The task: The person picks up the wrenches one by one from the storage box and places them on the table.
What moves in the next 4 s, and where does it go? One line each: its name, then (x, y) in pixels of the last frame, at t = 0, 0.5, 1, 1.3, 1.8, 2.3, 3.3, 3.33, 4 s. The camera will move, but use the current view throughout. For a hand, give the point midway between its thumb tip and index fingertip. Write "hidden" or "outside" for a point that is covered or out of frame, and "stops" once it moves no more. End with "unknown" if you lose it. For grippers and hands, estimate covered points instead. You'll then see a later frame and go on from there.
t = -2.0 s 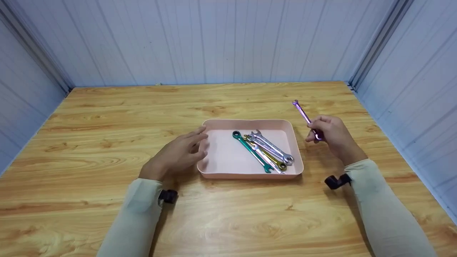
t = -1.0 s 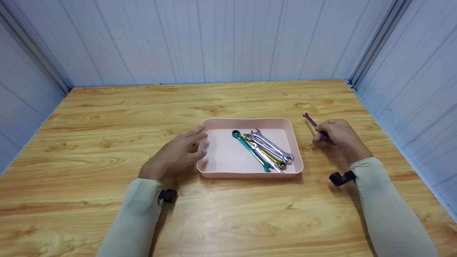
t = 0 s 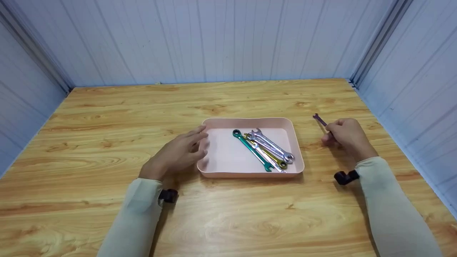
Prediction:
right hand: (325, 127) (331, 128) (333, 131) (334, 134) (333, 136) (333, 135) (335, 136) (335, 135) (328, 124)

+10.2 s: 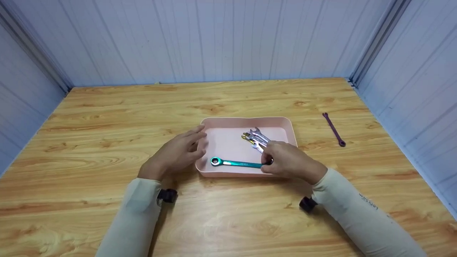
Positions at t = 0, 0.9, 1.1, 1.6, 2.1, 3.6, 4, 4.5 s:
green wrench: (243, 164) (248, 162) (248, 162) (246, 162) (246, 160) (249, 157) stops

